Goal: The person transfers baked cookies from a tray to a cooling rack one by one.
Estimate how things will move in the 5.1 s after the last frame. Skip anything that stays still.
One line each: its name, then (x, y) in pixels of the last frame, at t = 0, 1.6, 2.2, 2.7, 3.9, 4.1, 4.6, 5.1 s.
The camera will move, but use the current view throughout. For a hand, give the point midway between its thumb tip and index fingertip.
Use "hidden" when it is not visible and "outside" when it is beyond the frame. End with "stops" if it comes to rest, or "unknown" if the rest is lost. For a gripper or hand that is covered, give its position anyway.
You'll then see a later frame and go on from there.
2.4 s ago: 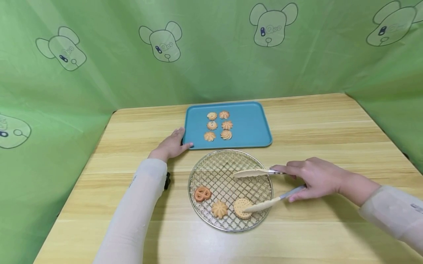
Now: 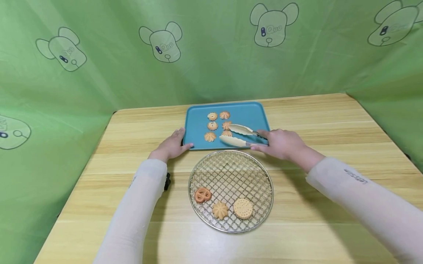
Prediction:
metal tongs with cream tips: (250, 139) (248, 136) (241, 150) (231, 162) (229, 173) (229, 172) (231, 167) (235, 156)
round swirl cookie: (227, 134) (224, 132) (214, 146) (204, 162) (201, 176) stops
right hand: (264, 138) (262, 137) (257, 151) (248, 164) (245, 172) (245, 171) (246, 166) (249, 154)

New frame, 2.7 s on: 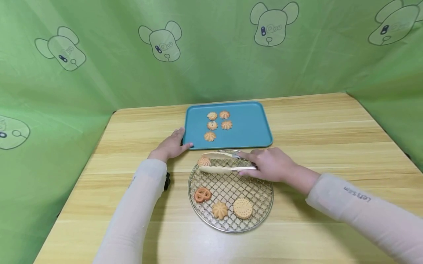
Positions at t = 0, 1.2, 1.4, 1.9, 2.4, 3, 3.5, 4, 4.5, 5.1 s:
metal tongs with cream tips: (231, 162) (229, 172) (229, 172) (231, 166) (235, 156) (242, 140) (245, 134) stops
round swirl cookie: (204, 162) (201, 175) stops
right hand: (248, 164) (245, 172) (245, 171) (246, 165) (249, 154) (257, 140) (260, 133) stops

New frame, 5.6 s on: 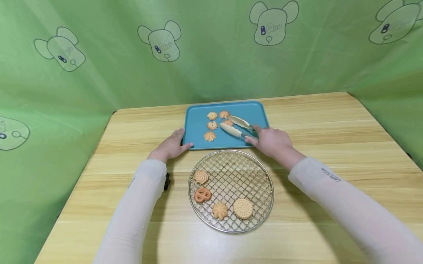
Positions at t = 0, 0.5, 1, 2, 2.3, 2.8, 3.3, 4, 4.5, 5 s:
metal tongs with cream tips: (246, 131) (250, 131) (252, 138) (249, 162) (250, 168) (250, 174) (252, 176) (251, 171) (251, 163) (247, 155)
star-shaped piped cookie: (228, 123) (228, 122) (225, 131) (219, 164) (220, 173) (220, 182) (222, 186) stops
right hand: (260, 131) (264, 132) (267, 140) (266, 163) (266, 168) (266, 174) (266, 175) (267, 170) (265, 162) (261, 153)

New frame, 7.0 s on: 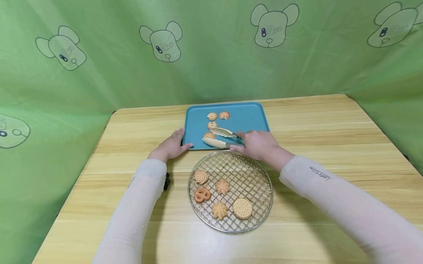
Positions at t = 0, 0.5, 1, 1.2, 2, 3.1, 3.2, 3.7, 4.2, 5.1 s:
metal tongs with cream tips: (231, 140) (231, 140) (232, 138) (234, 138) (249, 150) (266, 163) (268, 163) (272, 169) (274, 174) (274, 173)
star-shaped piped cookie: (210, 136) (210, 135) (208, 132) (208, 133) (218, 149) (236, 167) (238, 169) (244, 176) (247, 184) (247, 186)
right hand: (243, 140) (244, 139) (246, 138) (248, 139) (265, 151) (285, 164) (287, 164) (292, 168) stops

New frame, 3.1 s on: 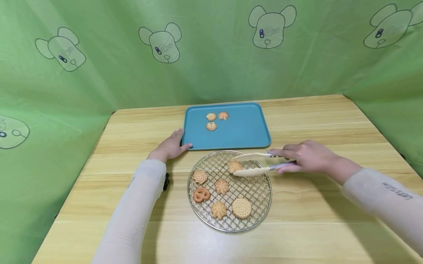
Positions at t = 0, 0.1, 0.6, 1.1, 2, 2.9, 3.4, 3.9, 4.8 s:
metal tongs with cream tips: (265, 163) (266, 163) (271, 169) (273, 174) (272, 172) (266, 158) (252, 145) (243, 137) (233, 133)
star-shaped piped cookie: (235, 166) (237, 169) (242, 176) (246, 183) stops
right hand: (283, 163) (285, 164) (290, 167) (292, 171) (291, 169) (278, 157) (267, 145) (257, 136) (246, 134)

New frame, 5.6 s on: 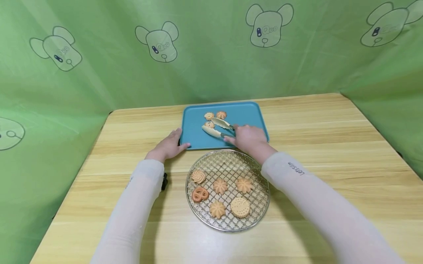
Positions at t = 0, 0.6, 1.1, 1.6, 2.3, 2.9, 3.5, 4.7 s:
metal tongs with cream tips: (227, 131) (227, 131) (229, 132) (232, 138) (238, 151) (239, 157) (239, 157) (232, 143)
chocolate chip cookie: (210, 125) (209, 125) (206, 127) (206, 136) (209, 153) (210, 163) (211, 167) (211, 167)
right hand: (239, 133) (240, 132) (243, 133) (248, 140) (256, 150) (255, 157) (255, 157) (247, 142)

